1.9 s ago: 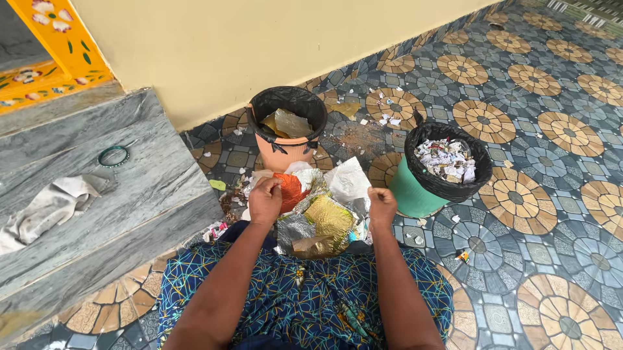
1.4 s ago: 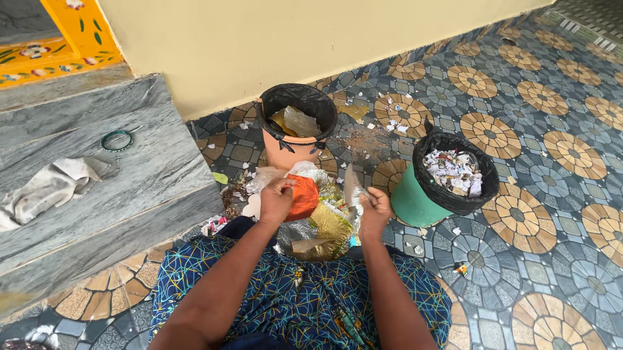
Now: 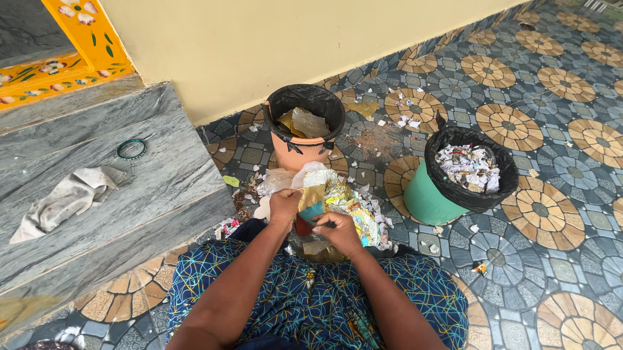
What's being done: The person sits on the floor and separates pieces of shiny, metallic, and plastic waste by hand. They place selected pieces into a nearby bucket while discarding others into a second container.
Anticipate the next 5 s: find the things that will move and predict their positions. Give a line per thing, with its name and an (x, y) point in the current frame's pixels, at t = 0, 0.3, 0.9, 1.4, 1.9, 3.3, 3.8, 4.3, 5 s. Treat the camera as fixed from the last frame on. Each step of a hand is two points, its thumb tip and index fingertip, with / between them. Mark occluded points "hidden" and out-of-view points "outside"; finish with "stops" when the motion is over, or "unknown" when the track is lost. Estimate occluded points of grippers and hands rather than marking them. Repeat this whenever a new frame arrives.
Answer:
stack of orange, teal and silver foil sheets: (311, 205) (304, 202) (326, 191) (306, 188) (285, 178) (302, 184) (287, 175) (313, 192) (307, 189)
silvery white foil sheet: (317, 212) (340, 210) hidden hidden hidden hidden hidden hidden hidden
left hand: (302, 190)/(305, 194) (296, 188)/(297, 187) (312, 190)/(317, 189) (292, 185)/(289, 177) (265, 175)/(262, 174) (285, 182)/(287, 178) (273, 177)/(264, 166) (299, 192)/(293, 178) (293, 188)/(285, 172)
right hand: (315, 230)/(317, 227) (352, 203)/(356, 202) (319, 215)/(319, 201) (320, 228)/(305, 209) (347, 224)/(347, 217) (330, 212)/(328, 206) (340, 230)/(341, 229) (343, 207)/(346, 208) (313, 231)/(317, 228)

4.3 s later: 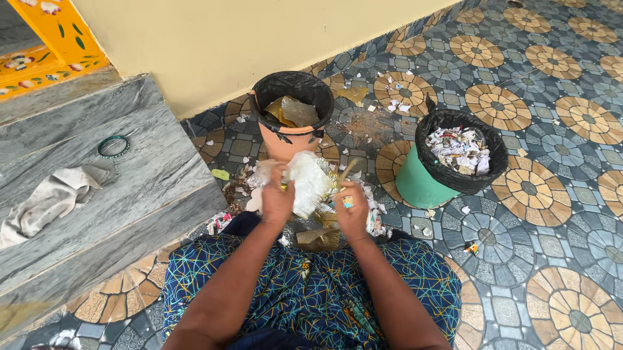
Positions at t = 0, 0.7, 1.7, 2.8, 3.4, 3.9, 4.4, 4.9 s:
stack of orange, teal and silver foil sheets: (306, 183) (299, 180) (286, 172) (315, 193) (315, 114) (287, 117) (297, 115) (297, 115)
left hand: (291, 183)/(285, 169) (285, 179)/(276, 163) (271, 171)/(260, 160) (300, 179)/(298, 171) (288, 174)/(285, 169) (294, 173)/(292, 168) (291, 174)/(290, 167) (307, 203)/(312, 196)
right hand: (336, 196)/(340, 198) (307, 222)/(311, 219) (334, 196)/(335, 197) (325, 200)/(326, 190) (334, 117)/(331, 111) (297, 137)/(290, 129) (311, 124)/(313, 106) (361, 203)/(364, 195)

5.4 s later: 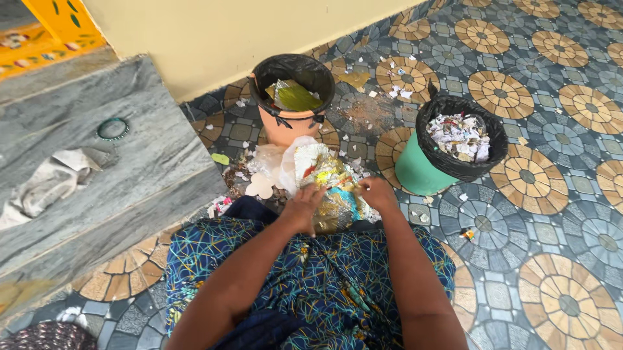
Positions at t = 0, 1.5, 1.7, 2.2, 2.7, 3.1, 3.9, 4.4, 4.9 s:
bunch of gold and green foil sheets: hidden (333, 173) (353, 169) (380, 154) (371, 158) (341, 167) (358, 174) (325, 178) (359, 166)
clear plastic film: hidden (302, 166) (310, 177) (313, 172) (310, 172) (312, 170) (305, 167) (306, 163) (299, 165)
left hand: (310, 236)/(322, 188) (308, 181)/(303, 172) (303, 180)/(301, 172) (303, 180)/(301, 171) (300, 179)/(297, 170) (304, 180)/(300, 171) (300, 176)/(295, 169) (305, 177)/(304, 168) (294, 170)/(291, 162)
right hand: (358, 190)/(360, 183) (348, 169)/(348, 168) (369, 166)/(370, 164) (393, 165)/(401, 158) (388, 161)/(382, 155) (329, 185)/(338, 173) (365, 182)/(364, 167) (335, 184)/(333, 185) (373, 173)/(378, 152)

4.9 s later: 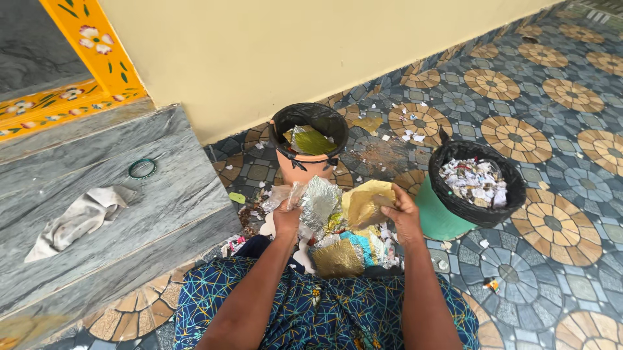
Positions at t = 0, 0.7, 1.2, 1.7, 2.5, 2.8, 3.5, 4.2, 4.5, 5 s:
bunch of gold and green foil sheets: (368, 203) (352, 213) (395, 196) (319, 197) (329, 208) (319, 187) (309, 146) (312, 143) (307, 144) (307, 144)
clear plastic film: (308, 201) (319, 203) (305, 202) (301, 202) (325, 214) (318, 193) (307, 144) (309, 138) (298, 138) (298, 138)
left hand: (303, 206)/(300, 198) (321, 215)/(324, 205) (307, 202)/(303, 191) (301, 200)/(320, 196) (333, 221)/(336, 214) (308, 193)/(314, 174) (300, 151)/(298, 136) (299, 149)/(307, 121) (306, 224)/(308, 205) (321, 244)/(320, 236)
right hand: (382, 210)/(387, 190) (365, 213)/(364, 207) (403, 201)/(409, 198) (318, 227)/(319, 210) (335, 221)/(332, 221) (362, 205)/(357, 198) (385, 194)/(379, 190) (387, 196)/(382, 196) (380, 204)/(380, 204) (362, 235)/(366, 227)

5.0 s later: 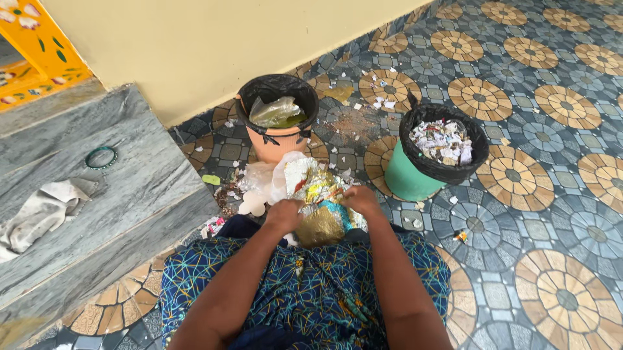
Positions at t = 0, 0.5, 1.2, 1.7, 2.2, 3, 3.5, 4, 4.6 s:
stack of gold, blue and white foil sheets: (329, 192) (335, 179) (305, 185) (292, 184) (282, 178) (260, 169) (295, 186) (307, 189) (272, 178)
left hand: (303, 216)/(301, 208) (304, 210)/(303, 202) (290, 185)/(289, 183) (290, 187)/(292, 179) (270, 179)/(269, 172) (254, 171)/(253, 166) (290, 187)/(292, 185) (302, 195)/(303, 188) (263, 175)/(262, 173)
right hand: (343, 204)/(346, 196) (353, 174)/(354, 172) (341, 179)/(343, 176) (334, 180)/(334, 175) (291, 213)/(286, 203) (269, 227)/(264, 226) (321, 201)/(320, 198) (315, 199)/(316, 197) (320, 217)/(329, 207)

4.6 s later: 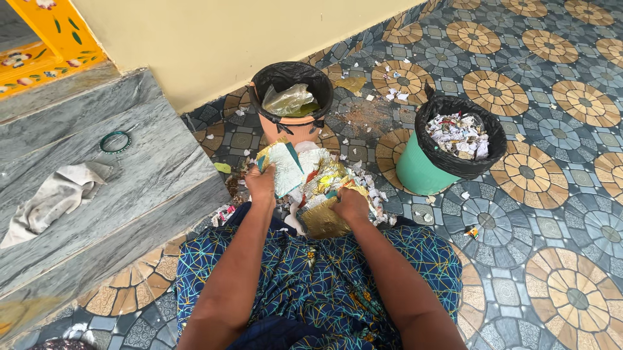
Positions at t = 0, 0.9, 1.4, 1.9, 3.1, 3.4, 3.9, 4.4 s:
stack of gold, blue and white foil sheets: (282, 167) (315, 180) (292, 170) (296, 174) stops
crinkled gold foil sheet: (325, 218) (323, 181) hidden hidden hidden hidden hidden hidden
left hand: (273, 164)/(273, 162) (307, 178)/(310, 182) (275, 168)/(278, 167) (280, 170)/(282, 168) (280, 170)/(281, 165) (280, 169)/(281, 165) (282, 170)/(284, 166) (285, 173)/(283, 169)
right hand: (330, 208)/(339, 198) (307, 204)/(313, 203) (339, 203)/(345, 196) (347, 193)/(351, 193) (337, 218)/(328, 211) (336, 213)/(333, 212) (327, 221)/(324, 210) (334, 209)/(335, 203)

